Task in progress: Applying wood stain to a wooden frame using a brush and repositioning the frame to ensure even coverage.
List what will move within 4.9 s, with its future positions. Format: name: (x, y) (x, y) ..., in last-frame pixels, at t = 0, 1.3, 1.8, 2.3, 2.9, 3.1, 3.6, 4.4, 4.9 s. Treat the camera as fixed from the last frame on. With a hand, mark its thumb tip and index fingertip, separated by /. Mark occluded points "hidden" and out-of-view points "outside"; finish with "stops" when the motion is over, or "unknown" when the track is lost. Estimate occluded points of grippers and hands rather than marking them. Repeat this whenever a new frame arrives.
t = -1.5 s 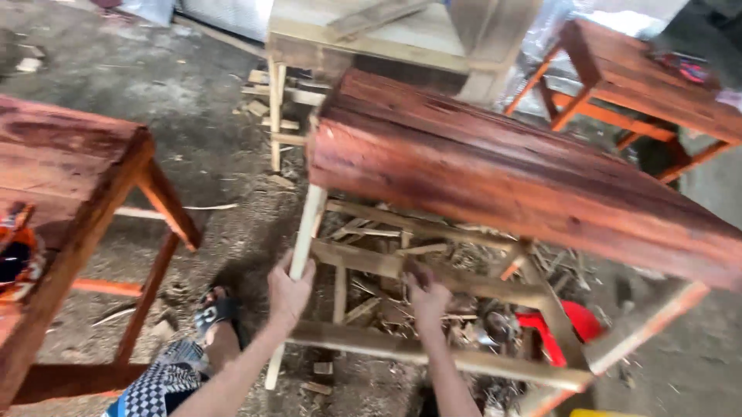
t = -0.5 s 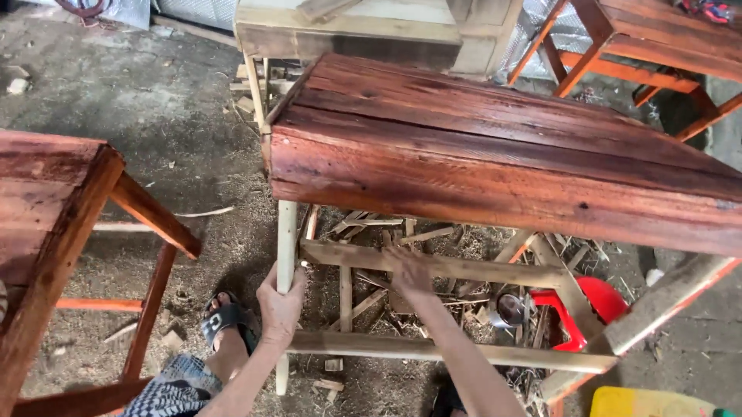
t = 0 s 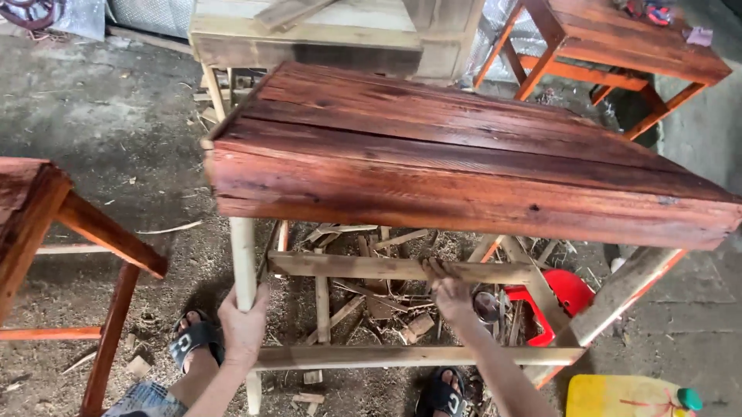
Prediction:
partly stained wooden table frame: (452, 208) (455, 210) (453, 206) (454, 203) (461, 214) (448, 198) (437, 197) stops
right hand: (437, 282)/(448, 257) (475, 265)/(466, 254) (298, 284)/(280, 258) (348, 279)/(342, 258) (364, 274)/(362, 263) (386, 286)/(390, 289) (515, 366)/(498, 348) (563, 364)/(548, 343) (519, 374)/(505, 347)

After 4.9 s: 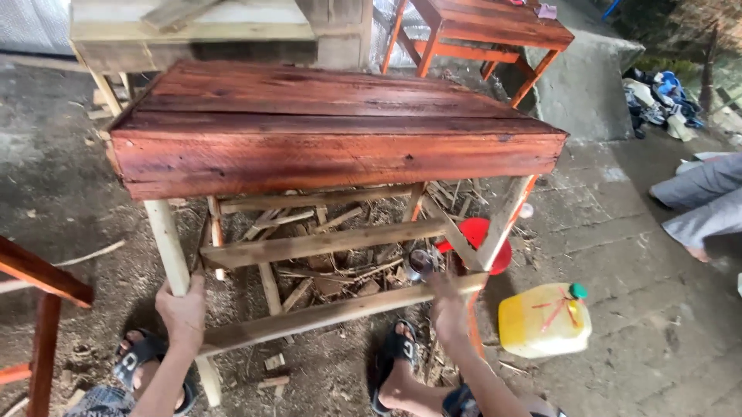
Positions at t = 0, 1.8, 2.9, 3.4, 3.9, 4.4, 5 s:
partly stained wooden table frame: (348, 166) (343, 101) (346, 97) (356, 95) (346, 93) stops
left hand: (201, 277)/(196, 281) (190, 239)/(156, 230) (195, 278)/(195, 284) (203, 280)/(195, 284) (186, 280)/(173, 287) (172, 290)/(201, 292) (164, 307)/(169, 307)
right hand: (446, 297)/(432, 279) (464, 276)/(465, 264) (475, 260)/(465, 259) (419, 265)/(418, 255) (385, 258)/(386, 260) (354, 262)/(342, 259) (419, 260)/(417, 258)

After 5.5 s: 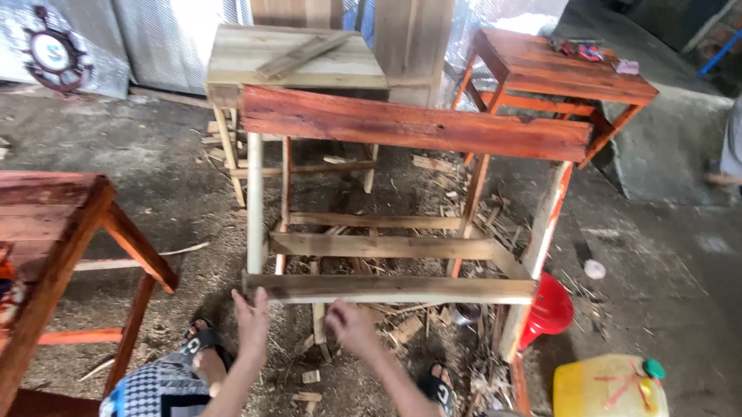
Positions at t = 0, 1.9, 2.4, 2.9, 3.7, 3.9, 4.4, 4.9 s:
orange bowl of wood stain: (7, 295) outside hidden hidden (296, 331) (357, 306) (424, 278) (435, 271)
white-handled stain brush: hidden outside hidden hidden (293, 355) (359, 328) (469, 303) (499, 292)
thin metal stirring utensil: hidden outside hidden hidden hidden (291, 287) (383, 266) (389, 253)
left hand: (260, 289)/(230, 290) outside unknown
right hand: (336, 315)/(332, 312) (375, 334)/(367, 335) (425, 357)/(418, 350) (413, 356)/(405, 351) (419, 361)/(413, 350) (384, 377)/(417, 342) (473, 337)/(474, 325) (536, 323)/(526, 310)

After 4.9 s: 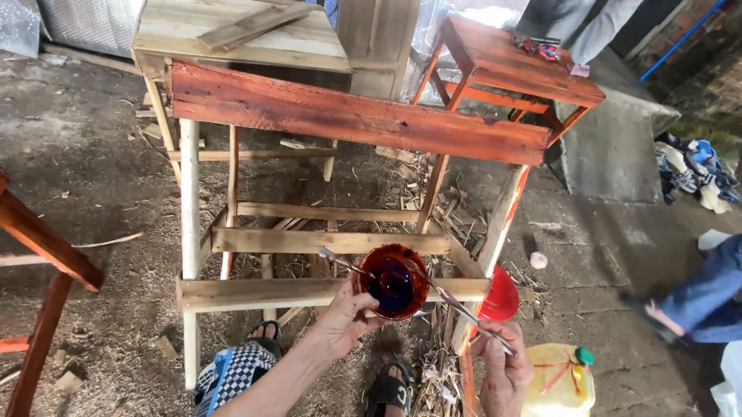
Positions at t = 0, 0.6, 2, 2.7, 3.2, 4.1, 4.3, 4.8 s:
orange bowl of wood stain: (393, 281) (379, 289) (373, 286) (395, 280) (420, 269) (443, 260) (438, 255) (438, 253)
white-handled stain brush: (458, 307) (441, 313) (438, 329) (466, 339) (489, 329) (481, 314) (474, 316) (493, 319)
thin metal stirring utensil: (344, 263) (331, 265) (333, 259) (363, 252) (381, 239) (406, 233) (399, 231) (397, 230)
left hand: (380, 308)/(368, 275) (368, 274)/(360, 263) (361, 270)/(352, 253) (388, 262)/(364, 252) (412, 251)/(397, 241) (433, 241)/(410, 237) (428, 237)/(405, 234) (427, 236)/(401, 238)
right hand: (492, 341)/(483, 326) (483, 347)/(471, 337) (478, 345)/(466, 339) (512, 351)/(496, 349) (536, 347)/(522, 343) (500, 343)/(492, 328) (491, 343)/(484, 331) (493, 338)/(488, 329)

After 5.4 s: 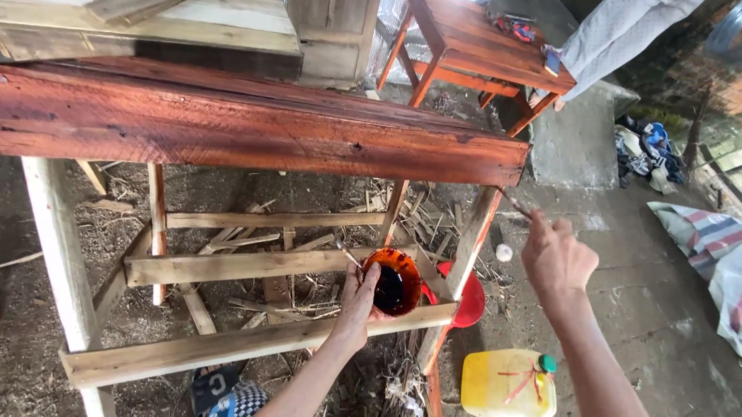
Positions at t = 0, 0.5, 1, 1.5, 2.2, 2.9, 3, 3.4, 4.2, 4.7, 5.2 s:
orange bowl of wood stain: (392, 281) (384, 282) (381, 282) (382, 285) (378, 288) (371, 280) (371, 288) (379, 287) (383, 284) (378, 282) (391, 291)
white-handled stain brush: (517, 206) (499, 274) (500, 248) (521, 205) (510, 206) (481, 289) (498, 256) (488, 289) (482, 273) (472, 308) (434, 336)
thin metal stirring utensil: (349, 254) (343, 255) (341, 255) (338, 254) (337, 258) (330, 251) (331, 255) (340, 254) (343, 255) (338, 254) (363, 262)
left hand: (377, 265)/(359, 256) (370, 265)/(355, 255) (366, 264)/(342, 257) (366, 266)/(346, 259) (362, 268)/(344, 258) (356, 267)/(344, 256) (357, 270)/(346, 258) (365, 267)/(353, 258) (370, 267)/(357, 260) (364, 267)/(358, 261) (383, 275)/(378, 266)
right hand: (530, 228)/(537, 225) (522, 269)/(522, 273) (529, 269)/(517, 248) (560, 248)/(548, 220) (525, 226)/(526, 240) (505, 299)/(494, 299) (519, 275)/(518, 285) (511, 302)/(505, 302) (494, 276)/(502, 288) (496, 316)/(494, 313) (439, 361)/(436, 360)

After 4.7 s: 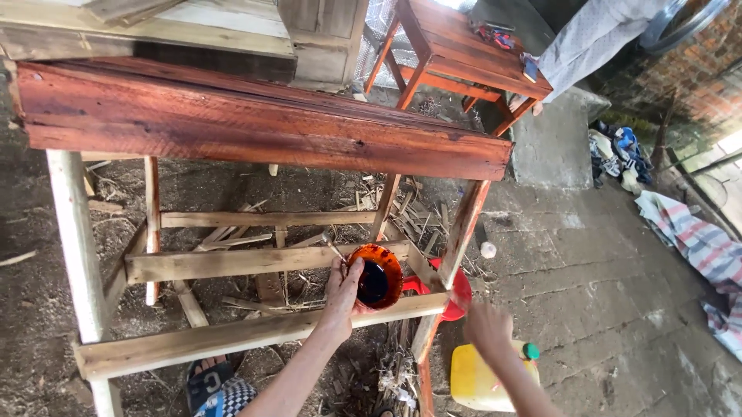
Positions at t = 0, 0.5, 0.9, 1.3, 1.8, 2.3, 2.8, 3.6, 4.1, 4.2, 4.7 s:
orange bowl of wood stain: (373, 276) (386, 284) (390, 285) (382, 281) (383, 281) (377, 280) (360, 264) (325, 252) stops
white-handled stain brush: (459, 301) (425, 327) (412, 331) (415, 341) (420, 350) (440, 345) (427, 294) (416, 263) (423, 283) (420, 278) (424, 266)
thin metal stirring utensil: (335, 249) (360, 257) (371, 260) (356, 256) (356, 257) (346, 255) (315, 241) (273, 236) stops
left hand: (360, 261)/(354, 256) (379, 268)/(373, 260) (385, 269)/(375, 260) (375, 265)/(361, 256) (374, 266)/(368, 261) (368, 268)/(366, 266) (350, 253)/(332, 247) (312, 241)/(294, 234) (307, 238)/(291, 233) (307, 240)/(298, 235) (311, 240)/(288, 238)
right hand: (482, 308)/(479, 306) (430, 350)/(427, 349) (420, 352)/(421, 352) (426, 365)/(425, 361) (433, 368)/(417, 383) (430, 352)/(416, 352) (413, 291)/(400, 286) (410, 257)/(415, 257) (415, 277)/(401, 272) (406, 276)/(401, 269) (406, 264)/(409, 262)

